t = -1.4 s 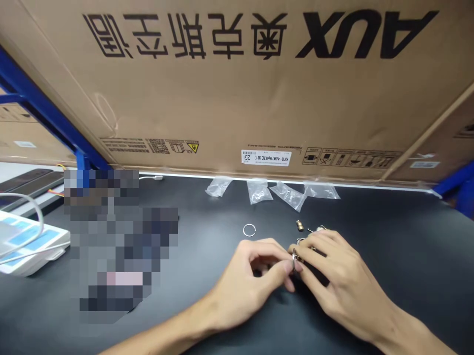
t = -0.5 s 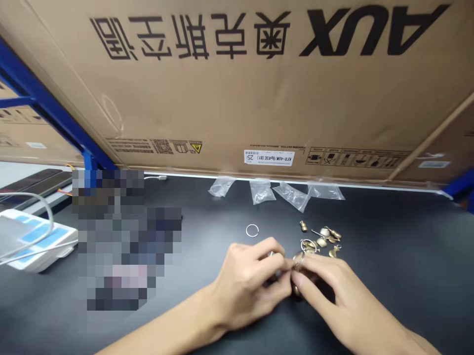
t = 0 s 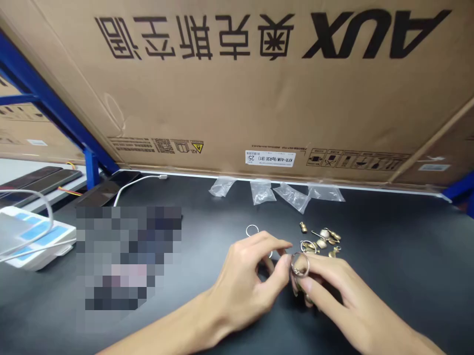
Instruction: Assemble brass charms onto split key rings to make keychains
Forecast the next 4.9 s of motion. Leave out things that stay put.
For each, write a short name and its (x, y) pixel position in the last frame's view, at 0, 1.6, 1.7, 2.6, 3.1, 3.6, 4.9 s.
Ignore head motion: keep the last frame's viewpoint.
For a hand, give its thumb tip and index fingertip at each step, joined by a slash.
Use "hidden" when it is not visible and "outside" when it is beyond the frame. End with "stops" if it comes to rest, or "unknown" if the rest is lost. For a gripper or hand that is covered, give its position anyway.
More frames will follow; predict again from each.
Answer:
split key ring with brass charms: (300, 265) (361, 238) (354, 241) hidden hidden hidden hidden
thin silver split key ring: hidden (285, 266) (285, 265) (295, 249) (290, 243) (291, 250) (292, 250)
left hand: (288, 258)/(295, 254) (282, 268)/(295, 274) (283, 269)/(295, 276) (286, 260)/(302, 245) (298, 254)/(300, 261) (295, 249)/(294, 269) (289, 260)/(288, 268)
right hand: (302, 273)/(307, 298) (359, 239)/(365, 253) (355, 241)/(358, 248) (309, 246)/(308, 254) (296, 258)/(284, 246) (300, 260)/(289, 248) (299, 264)/(295, 276)

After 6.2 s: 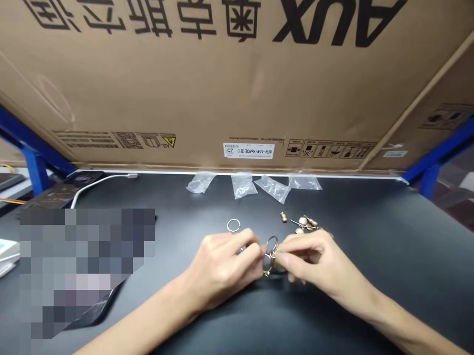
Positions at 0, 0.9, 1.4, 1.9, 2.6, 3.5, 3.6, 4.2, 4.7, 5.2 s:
silver split key ring: (233, 225) (233, 225) (233, 225) (233, 225) (233, 225) (232, 224) (233, 225) (263, 262) (263, 264) (261, 269)
thin silver split key ring: (272, 245) (260, 236) (255, 232) stops
square brass charm: (277, 266) (270, 276) (285, 261) (276, 263) (276, 263) (276, 263) (276, 263) hidden hidden hidden
left hand: (256, 251)/(256, 259) (250, 242)/(272, 248) (253, 230)/(257, 229) (239, 234)/(228, 256) (234, 257)/(221, 280) (219, 236)/(230, 238) (225, 234)/(232, 235) (258, 266)/(264, 276) (263, 273)/(267, 285) (258, 283)/(261, 287)
right hand: (279, 257)/(286, 282) (272, 263)/(279, 288) (292, 245)/(291, 256) (312, 202)/(332, 220) (305, 210)/(325, 228) (304, 215)/(319, 238) (304, 217)/(312, 236) (268, 255)/(254, 257) (268, 260)/(253, 261) (265, 263)/(251, 260)

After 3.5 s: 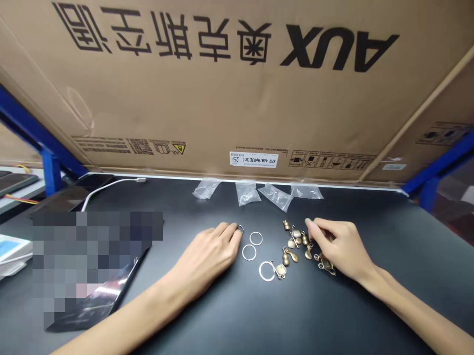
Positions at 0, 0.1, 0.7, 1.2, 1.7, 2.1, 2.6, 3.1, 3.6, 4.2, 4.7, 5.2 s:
silver split key ring: (238, 230) (239, 231) (269, 267) (269, 270) (267, 275) (252, 252) (255, 256) (262, 263) (265, 267) (264, 260) (261, 258) (257, 252)
square brass charm: (281, 270) (281, 270) hidden hidden hidden (281, 271) (278, 265) (272, 262) (270, 272) (268, 269) (267, 266) (259, 263)
left hand: (225, 241)/(235, 243) (230, 240)/(237, 241) (264, 271)/(270, 281) (269, 278)/(272, 291) (264, 289)/(267, 293) (245, 262)/(251, 264) (249, 265)/(252, 267) (253, 277)/(257, 281) (257, 277)/(260, 283) (258, 269)/(258, 276) (257, 260)/(254, 269) (253, 256)/(251, 264)
right hand: (308, 223)/(322, 246) (308, 225)/(316, 245) (274, 261)/(260, 262) (273, 266)/(260, 267) (271, 269)/(258, 266) (291, 273)/(283, 270) (288, 267)/(284, 270) (282, 260)/(281, 268) (281, 270)/(273, 272) (275, 279)/(270, 268) (283, 274)/(279, 277) (303, 236)/(293, 227)

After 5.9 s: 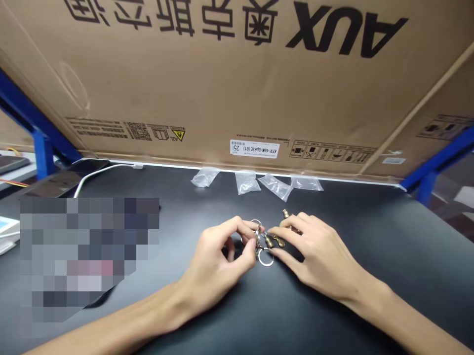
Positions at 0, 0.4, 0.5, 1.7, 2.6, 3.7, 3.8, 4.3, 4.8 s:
left hand: (254, 242)/(253, 249) (251, 242)/(252, 248) (251, 242)/(252, 248) (259, 252)/(259, 261) (252, 251)/(255, 259) (248, 238)/(250, 244) (250, 236)/(251, 242) stops
right hand: (275, 247)/(272, 237) (280, 241)/(273, 242) (280, 240)/(274, 240) (272, 245)/(271, 250) (269, 250)/(266, 255) (295, 228)/(294, 230) (294, 231)/(295, 233) (295, 226)/(294, 230) (303, 220)/(301, 224)

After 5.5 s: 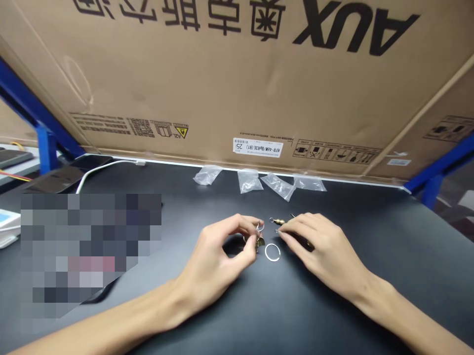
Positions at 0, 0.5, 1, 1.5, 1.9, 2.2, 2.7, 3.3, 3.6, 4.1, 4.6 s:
silver split key ring: (258, 234) (266, 246) (266, 248) (266, 240) (266, 237) (266, 237) (267, 254) (257, 247) (238, 231) (239, 227) (230, 228)
square brass charm: (260, 242) hidden hidden hidden hidden hidden hidden (259, 246) (252, 238) (241, 226) (240, 225)
teardrop brass charm: (281, 235) (272, 245) (269, 251) (271, 242) hidden hidden hidden hidden hidden hidden hidden
left hand: (252, 240)/(258, 243) (258, 254)/(265, 257) (259, 256)/(265, 259) (262, 246)/(265, 253) (260, 243)/(260, 247) (259, 241)/(263, 243) (266, 245)/(268, 225) (257, 236)/(268, 232) (231, 228)/(240, 229) (235, 228)/(239, 227) (263, 247)/(265, 260)
right hand: (287, 234)/(280, 237) (280, 249)/(272, 249) (279, 257)/(270, 254) (282, 249)/(274, 239) (285, 245)/(275, 236) (285, 245)/(274, 236) (289, 243)/(272, 239) (278, 255)/(268, 236) (275, 258)/(274, 237) (280, 254)/(279, 249) (275, 249)/(273, 255)

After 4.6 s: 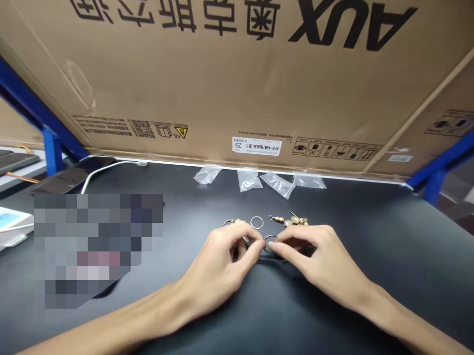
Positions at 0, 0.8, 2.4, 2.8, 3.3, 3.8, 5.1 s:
wide flat silver key ring: (270, 244) (278, 247) (267, 244) (268, 249) (266, 248) (268, 250) (260, 239)
flat brass pendant charm: hidden hidden (316, 241) (273, 257) (275, 255) (277, 256) (262, 250)
left hand: (260, 243)/(262, 256) (277, 257)/(282, 266) (260, 257)/(262, 266) (260, 262)/(262, 269) (259, 261)/(260, 268) (260, 262)/(262, 272) (255, 251)/(256, 259)
right hand: (273, 245)/(271, 251) (277, 245)/(286, 278) (322, 243)/(323, 244) (287, 253)/(287, 260) (290, 245)/(288, 251) (280, 256)/(275, 261) (289, 246)/(281, 246)

